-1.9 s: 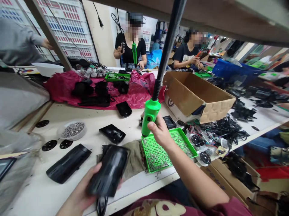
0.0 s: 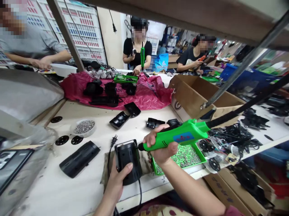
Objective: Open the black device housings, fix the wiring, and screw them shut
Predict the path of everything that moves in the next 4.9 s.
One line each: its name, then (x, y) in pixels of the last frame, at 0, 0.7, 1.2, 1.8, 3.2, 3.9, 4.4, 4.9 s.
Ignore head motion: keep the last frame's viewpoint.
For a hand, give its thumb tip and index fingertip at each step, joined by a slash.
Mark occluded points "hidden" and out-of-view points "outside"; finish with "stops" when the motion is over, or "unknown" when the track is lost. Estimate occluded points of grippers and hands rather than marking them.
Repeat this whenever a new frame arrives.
black device housing with power cord: (129, 162) (128, 159) (128, 158) (128, 158) (120, 155) (123, 155) (124, 154) (91, 183)
green electric screwdriver: (174, 136) (181, 136) (169, 122) (150, 123) (168, 140) (185, 163) (173, 148) (180, 129)
left hand: (131, 159)/(122, 148) (129, 155)/(124, 146) (129, 154)/(125, 146) (129, 154)/(125, 146) (122, 153)/(116, 146) (126, 154)/(118, 145) (125, 153)/(121, 145) (92, 178)/(87, 161)
right hand: (176, 142)/(158, 131) (173, 149)/(148, 129) (146, 135)/(130, 121) (141, 134)/(128, 126) (163, 149)/(147, 136) (163, 189)/(141, 157) (170, 166)/(143, 147) (153, 130)/(161, 114)

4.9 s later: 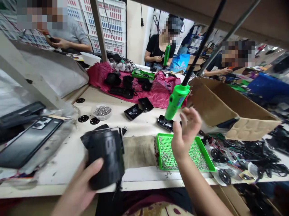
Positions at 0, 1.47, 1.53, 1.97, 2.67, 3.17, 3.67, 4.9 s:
black device housing with power cord: (106, 158) (138, 150) (139, 149) (135, 147) (136, 171) (135, 154) (134, 156) (129, 151)
green electric screwdriver: (176, 102) (176, 102) (176, 102) (176, 102) (157, 104) (204, 134) (171, 127) (158, 129)
left hand: (108, 153)/(103, 140) (121, 143)/(131, 139) (123, 145)/(128, 139) (132, 149)/(118, 134) (125, 151)/(144, 156) (137, 147)/(129, 138) (135, 145)/(128, 137) (117, 142)/(126, 138)
right hand: (170, 124)/(180, 110) (134, 157)/(143, 136) (136, 155)/(143, 135) (139, 151)/(144, 134) (156, 105)/(152, 102) (219, 152)/(169, 122) (174, 145)/(148, 123) (119, 141)/(121, 135)

